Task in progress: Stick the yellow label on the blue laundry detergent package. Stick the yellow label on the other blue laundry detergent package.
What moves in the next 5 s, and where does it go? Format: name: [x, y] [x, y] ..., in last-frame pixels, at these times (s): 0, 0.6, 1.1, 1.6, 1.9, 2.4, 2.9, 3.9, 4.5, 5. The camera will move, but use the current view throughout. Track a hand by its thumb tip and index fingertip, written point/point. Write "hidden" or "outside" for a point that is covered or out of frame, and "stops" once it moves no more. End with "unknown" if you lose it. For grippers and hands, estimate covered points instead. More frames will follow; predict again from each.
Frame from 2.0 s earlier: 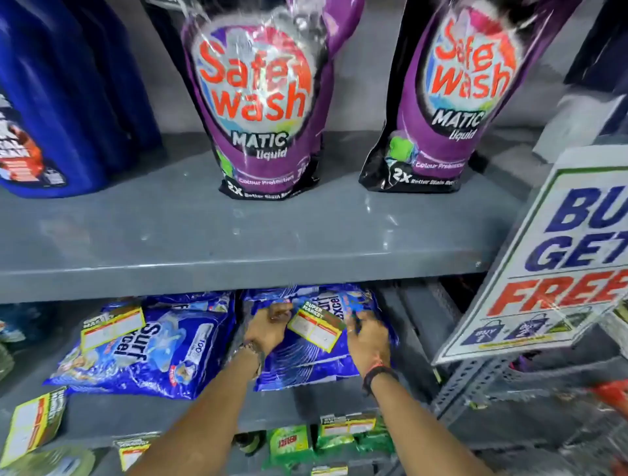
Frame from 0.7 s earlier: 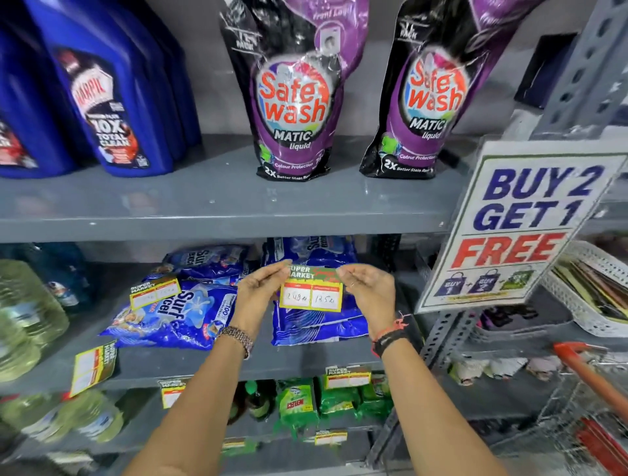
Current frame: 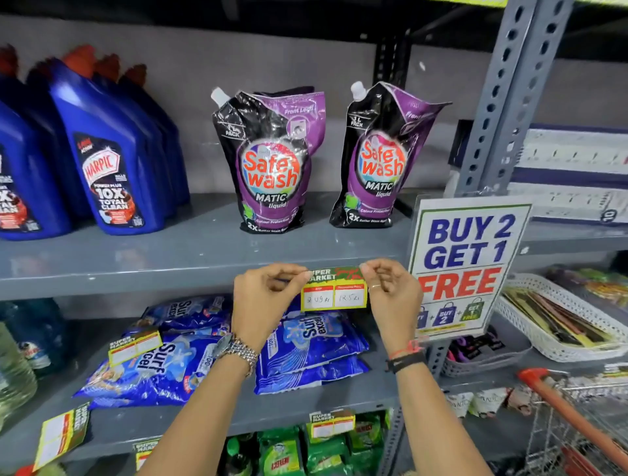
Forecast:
yellow supermarket price label (248 / 124): [134, 345] [134, 345] [134, 345] [134, 345] [134, 345] [134, 345] [135, 343] [111, 360] [11, 317] [20, 305]
left hand: [310, 273]/[308, 273] [312, 263]/[300, 258] [314, 262]/[313, 248] [302, 264]/[313, 247] [227, 308]/[250, 281] [82, 377]/[83, 369] [113, 338]/[112, 352] [90, 347]/[95, 346] outside outside
right hand: [363, 265]/[367, 268] [362, 256]/[367, 258] [342, 260]/[349, 242] [374, 261]/[354, 239] [359, 310]/[377, 272] [170, 363]/[174, 343] [158, 354]/[159, 341] [135, 341]/[133, 340] [46, 295]/[43, 291] [50, 279]/[57, 279]

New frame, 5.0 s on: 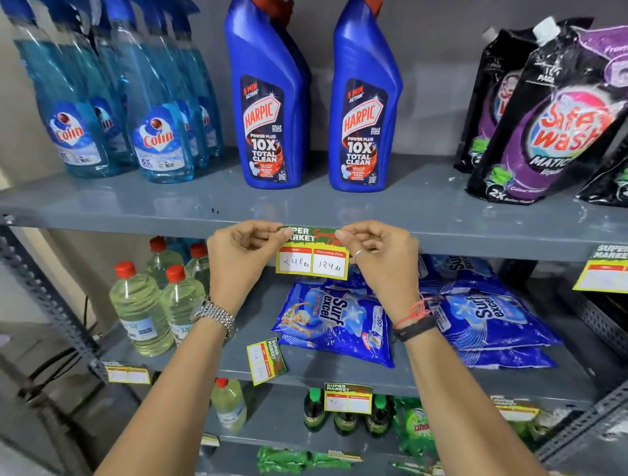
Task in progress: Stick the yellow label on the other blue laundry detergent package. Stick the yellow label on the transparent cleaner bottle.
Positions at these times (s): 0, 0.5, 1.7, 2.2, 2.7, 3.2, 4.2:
yellow supermarket price label (146 / 84): [266, 360] [266, 360] [266, 360] [262, 359] [255, 344] [212, 308] [88, 242]
left hand: [291, 229]/[283, 226] [295, 224]/[302, 208] [240, 321]/[249, 300] [220, 337]/[231, 318] [204, 333]/[212, 322] [178, 283]/[188, 279] [38, 218]/[37, 216]
right hand: [340, 231]/[342, 231] [303, 228]/[324, 209] [313, 340]/[303, 321] [268, 357]/[274, 381] [274, 344]/[270, 344] [227, 296]/[231, 291] [82, 221]/[90, 223]

